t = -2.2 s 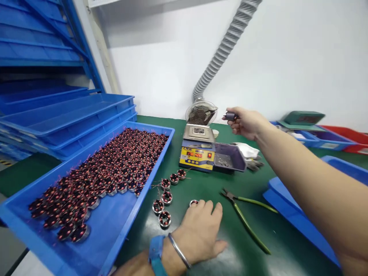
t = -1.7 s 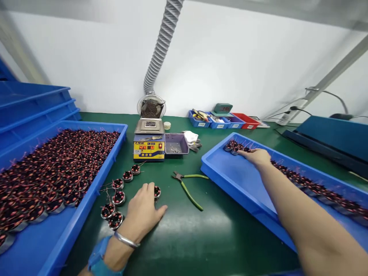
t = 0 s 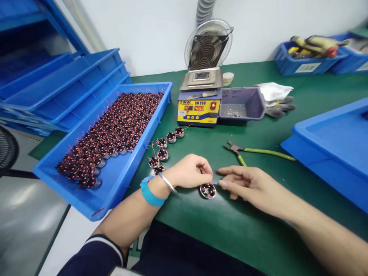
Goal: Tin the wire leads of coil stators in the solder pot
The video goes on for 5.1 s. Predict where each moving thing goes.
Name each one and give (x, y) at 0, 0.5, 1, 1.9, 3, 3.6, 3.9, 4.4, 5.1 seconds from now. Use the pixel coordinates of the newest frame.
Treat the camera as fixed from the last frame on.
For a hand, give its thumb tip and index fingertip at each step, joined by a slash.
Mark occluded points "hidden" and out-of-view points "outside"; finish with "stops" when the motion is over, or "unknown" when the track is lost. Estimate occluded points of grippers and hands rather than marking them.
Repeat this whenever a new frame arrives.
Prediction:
copper-wound coil stator: (208, 190) (209, 190) (212, 186) (215, 187) stops
left hand: (214, 180)/(210, 177) (202, 180)/(203, 170) (214, 175)/(214, 173) (217, 174)/(216, 168) (221, 169)/(217, 170) (222, 170)/(219, 171) (222, 175)/(221, 175) (223, 176)/(221, 176) (228, 174)/(221, 175)
right hand: (217, 182)/(215, 178) (204, 177)/(206, 160) (216, 172)/(217, 155) (217, 167)/(220, 169) (220, 166)/(217, 169) (228, 161)/(219, 160) (222, 170)/(219, 175) (226, 165)/(230, 177) (231, 168)/(228, 175)

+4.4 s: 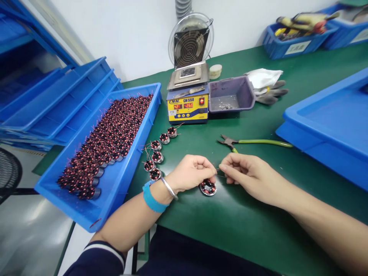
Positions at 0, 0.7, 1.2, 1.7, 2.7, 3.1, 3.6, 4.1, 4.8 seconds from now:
copper-wound coil stator: (208, 187) (209, 186) (210, 186) (210, 187) (207, 193) (206, 192) (206, 192) (212, 184) (215, 180)
left hand: (218, 172)/(214, 173) (222, 170)/(215, 172) (218, 169)/(215, 170) (217, 172)/(215, 172) (215, 181)/(215, 180) (214, 180)/(214, 180) (214, 181)/(214, 180) (218, 164)/(213, 165) (220, 172)/(208, 164)
right hand: (216, 162)/(224, 173) (223, 164)/(222, 171) (224, 167)/(217, 170) (224, 169)/(220, 174) (221, 176)/(219, 182) (222, 178)/(217, 179) (223, 178)/(216, 181) (210, 182)/(215, 175) (213, 183)/(208, 178)

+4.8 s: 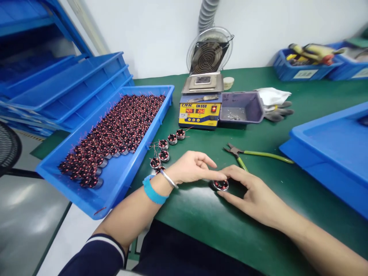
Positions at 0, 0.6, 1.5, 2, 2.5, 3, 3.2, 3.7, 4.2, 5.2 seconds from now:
copper-wound coil stator: (221, 184) (221, 183) (236, 63) (210, 58) (211, 50) (211, 56) (214, 50) (262, 48) outside (221, 67)
left hand: (229, 177)/(215, 168) (225, 161)/(210, 158) (234, 189)/(228, 169) (228, 189)/(222, 170) (220, 177)/(212, 162) (209, 165)/(194, 144) (206, 162)/(189, 140) (199, 156)/(185, 137) (195, 153)/(184, 137) (201, 156)/(188, 143)
right hand: (219, 186)/(214, 181) (220, 186)/(213, 180) (230, 58)/(226, 65) (199, 54)/(204, 60) (200, 61)/(204, 68) (201, 54)/(205, 60) (202, 46)/(205, 54) (253, 38)/(242, 54) outside/(332, 88) (210, 60)/(210, 66)

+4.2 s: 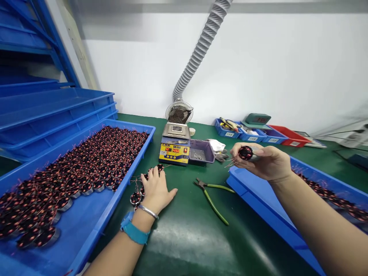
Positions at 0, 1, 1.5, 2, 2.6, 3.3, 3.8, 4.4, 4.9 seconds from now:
copper-wound coil stator: (246, 153) (189, 124) (213, 129) (301, 185) hidden hidden hidden hidden hidden
copper-wound coil stator: (152, 172) (154, 175) (165, 183) (178, 193) (188, 208) (189, 216) (189, 218) (190, 219) (191, 219)
left hand: (173, 187)/(164, 172) (178, 190)/(167, 178) (181, 192)/(173, 179) (185, 199)/(179, 184) (189, 233)/(189, 200) (201, 225)/(184, 212) (199, 228)/(185, 215) (190, 208)/(192, 205) (194, 207)/(192, 205)
right hand: (250, 153)/(236, 155) (183, 119)/(182, 122) (210, 121)/(205, 126) (286, 172)/(284, 170) (222, 209)/(214, 181) (207, 197)/(219, 211) (199, 195)/(205, 205) (193, 204)/(191, 193) (193, 202)/(192, 198)

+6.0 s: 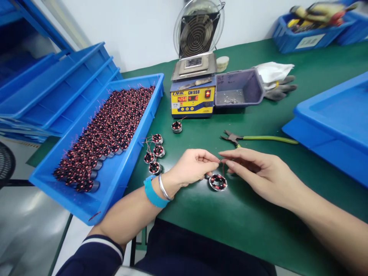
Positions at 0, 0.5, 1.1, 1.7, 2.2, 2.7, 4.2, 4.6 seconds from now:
copper-wound coil stator: (217, 182) (218, 182) (218, 183) (217, 181) (218, 181) (218, 183) (212, 188) (213, 189)
left hand: (219, 165)/(218, 163) (222, 164)/(221, 166) (223, 165)/(220, 166) (221, 165)/(221, 165) (222, 164)/(222, 165) (222, 165)/(222, 166) (219, 175)/(219, 174) (219, 175)/(219, 174)
right hand: (224, 161)/(217, 158) (223, 159)/(222, 156) (225, 159)/(220, 162) (234, 163)/(226, 161) (230, 164)/(221, 164) (229, 167)/(224, 167) (227, 175)/(223, 176) (228, 176)/(222, 175)

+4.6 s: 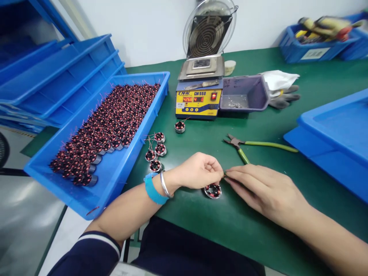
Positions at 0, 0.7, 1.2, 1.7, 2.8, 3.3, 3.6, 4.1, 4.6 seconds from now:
copper-wound coil stator: (213, 190) (213, 191) (221, 180) (230, 167) (209, 31) (211, 27) (226, 27) (282, 25) (210, 24)
copper-wound coil stator: (180, 126) (180, 126) (180, 126) (180, 126) (180, 130) (191, 139) (198, 145) (207, 160) (211, 165)
left hand: (220, 178)/(220, 177) (221, 178)/(220, 178) (227, 159)/(218, 161) (196, 134)/(193, 133) (197, 147)/(186, 132) (200, 149)/(191, 134) (198, 150)/(194, 143) (211, 167)/(204, 159) (217, 175)/(208, 162)
right hand: (229, 179)/(223, 178) (227, 178)/(223, 178) (217, 183)/(220, 177) (224, 172)/(226, 162) (196, 42)/(203, 38) (198, 39)/(207, 38) unknown

